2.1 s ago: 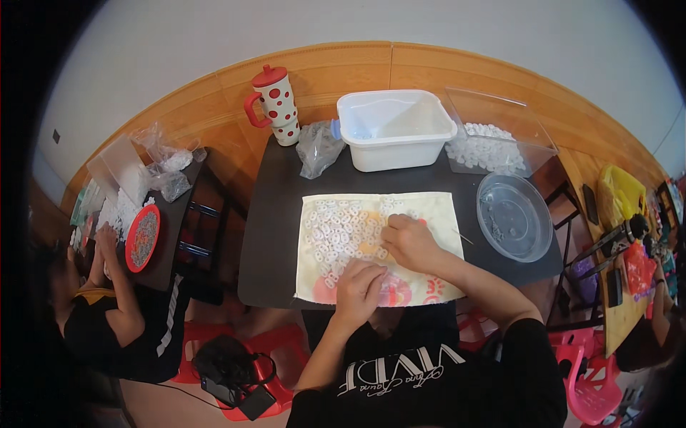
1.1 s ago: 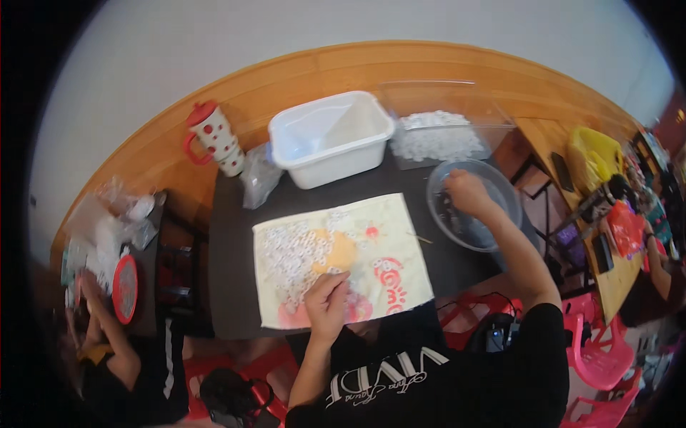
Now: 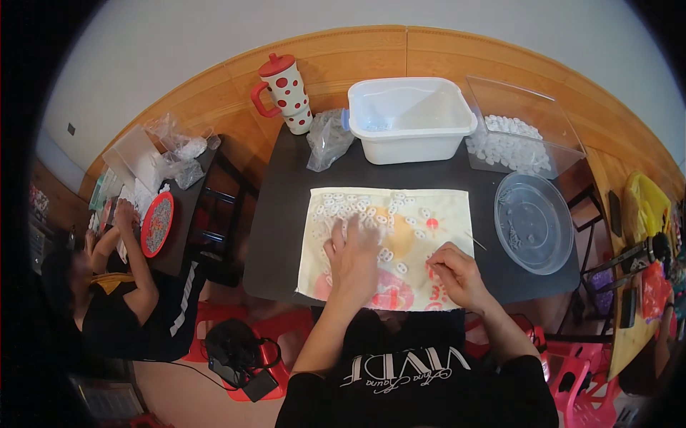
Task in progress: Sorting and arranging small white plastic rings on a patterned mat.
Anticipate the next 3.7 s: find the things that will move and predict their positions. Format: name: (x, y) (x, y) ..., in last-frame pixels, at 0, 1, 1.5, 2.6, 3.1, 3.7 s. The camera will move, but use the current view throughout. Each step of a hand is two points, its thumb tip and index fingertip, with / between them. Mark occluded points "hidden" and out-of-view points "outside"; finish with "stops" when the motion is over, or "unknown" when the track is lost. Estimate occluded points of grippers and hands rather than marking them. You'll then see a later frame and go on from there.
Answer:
small white plastic ring: hidden hidden (397, 243) (399, 270) (399, 270) (377, 267)
left hand: (371, 251)/(373, 233) (378, 234)/(384, 225) (395, 248)/(394, 242) (393, 271)/(401, 262) (393, 271)/(400, 264) (370, 268)/(371, 260)
right hand: (436, 268)/(431, 265) (438, 269)/(433, 265) (436, 266)/(436, 260) (409, 274)/(412, 268) (405, 277)/(409, 269) (410, 274)/(404, 262)

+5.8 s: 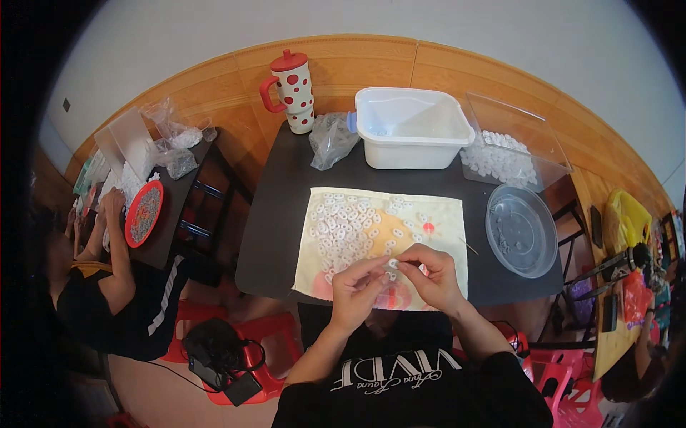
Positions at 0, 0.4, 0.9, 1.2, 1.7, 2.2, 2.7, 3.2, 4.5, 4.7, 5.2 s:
left hand: (385, 279)/(387, 256) (383, 279)/(386, 260) (380, 282)/(386, 269) (378, 285)/(384, 274) (375, 289)/(383, 281) (373, 285)/(380, 268) (379, 285)/(383, 272) (380, 285)/(385, 272) (379, 289)/(386, 275) stops
right hand: (400, 266)/(397, 261) (399, 274)/(394, 267) (400, 281)/(390, 276) (401, 284)/(392, 279) (395, 296)/(388, 286) (412, 274)/(408, 272) (449, 214)/(447, 212) (373, 224)/(361, 217) (382, 238)/(366, 233) (384, 243)/(369, 238) (381, 245)/(370, 238)

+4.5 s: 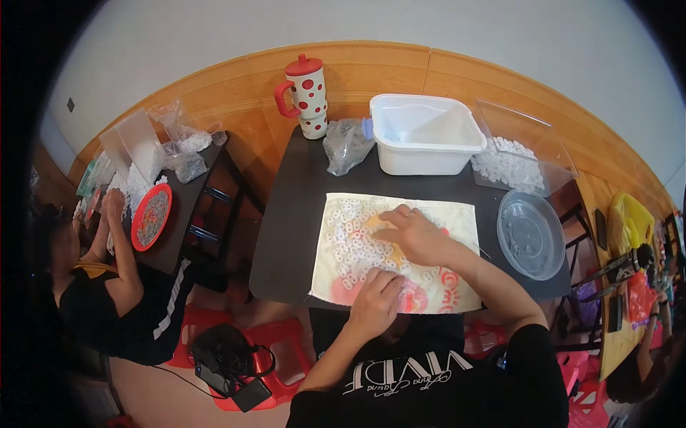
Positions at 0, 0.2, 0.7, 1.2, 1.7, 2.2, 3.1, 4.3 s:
left hand: (395, 294)/(402, 280) (396, 294)/(402, 280) (398, 297)/(407, 282) (399, 294)/(404, 288) (394, 286)/(397, 282) (321, 263)/(323, 257) (326, 207)/(330, 201) (320, 269)/(320, 257)
right hand: (398, 243)/(381, 239) (400, 248)/(384, 243) (397, 250)/(387, 244) (411, 254)/(401, 248) (439, 271)/(432, 263) (460, 242)/(453, 232) (475, 258)/(474, 252) (470, 273)/(469, 266)

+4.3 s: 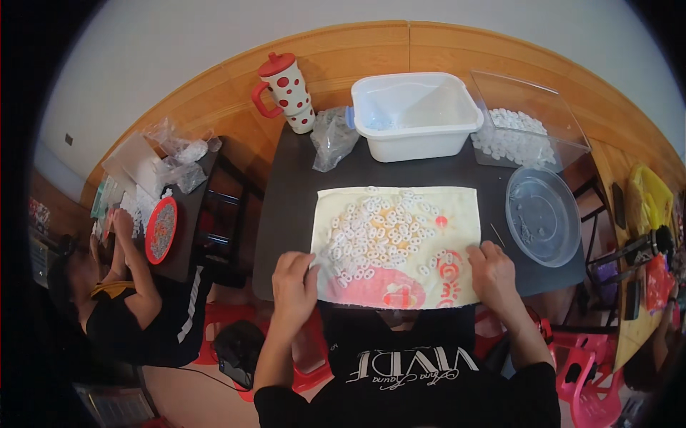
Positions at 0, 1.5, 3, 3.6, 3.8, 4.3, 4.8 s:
white plastic tub: (416, 116) (416, 116) (421, 138) (431, 154) stops
left hand: (316, 268)/(314, 257) (419, 301)/(427, 288) (358, 180)/(339, 149) (377, 150)/(377, 134) (368, 155)/(375, 130) stops
right hand: (474, 262)/(472, 255) (460, 199)/(458, 193) (442, 197)/(437, 189) (428, 157)/(439, 149) (401, 166)/(416, 155) (416, 223)/(419, 209) (416, 174)/(418, 161)

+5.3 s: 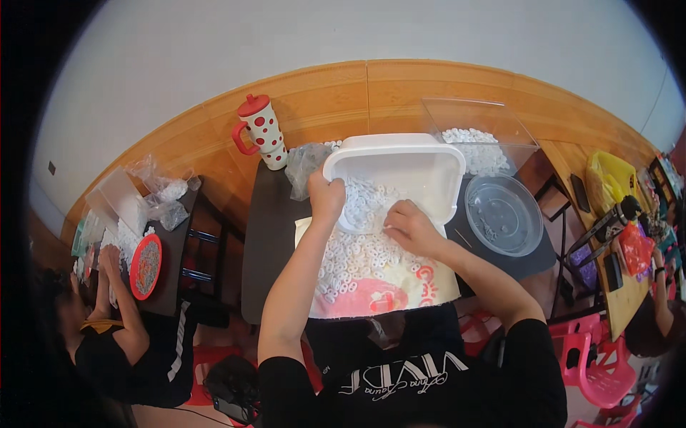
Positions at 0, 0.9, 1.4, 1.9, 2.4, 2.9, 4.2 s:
white plastic tub: (393, 183) (368, 164) (372, 155) (378, 156) stops
left hand: (337, 184)/(342, 166) (327, 149)/(321, 147) (329, 137)/(323, 141) (333, 170)/(322, 151) (283, 282)/(277, 266) (285, 354)/(286, 346) (353, 322)/(354, 313)
right hand: (389, 233)/(389, 227) (430, 262)/(427, 252) (407, 277)/(398, 261) (410, 276)/(400, 264) (426, 241)/(424, 237) (430, 229)/(431, 230) (419, 264)/(419, 257)

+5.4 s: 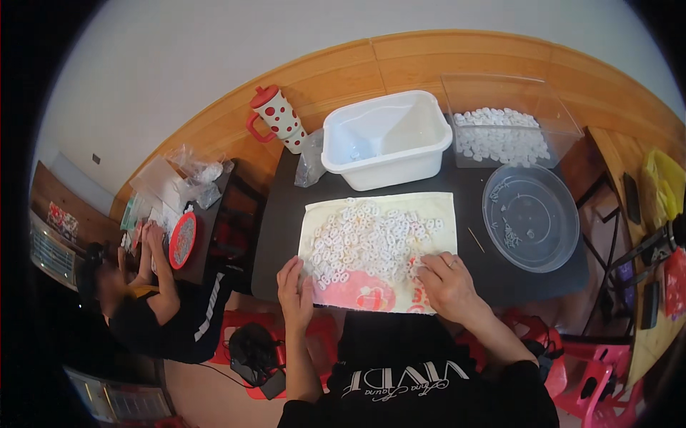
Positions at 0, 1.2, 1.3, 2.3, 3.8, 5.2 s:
left hand: (307, 280)/(302, 263) (381, 279)/(386, 266) (383, 278)/(387, 266) (392, 268)/(397, 254) (388, 274)/(392, 260) (388, 278)/(393, 265)
right hand: (428, 282)/(423, 273) (426, 252)/(424, 246) (425, 251)/(424, 246) (530, 197)/(527, 190) (401, 269)/(398, 266) (432, 289)/(428, 279)

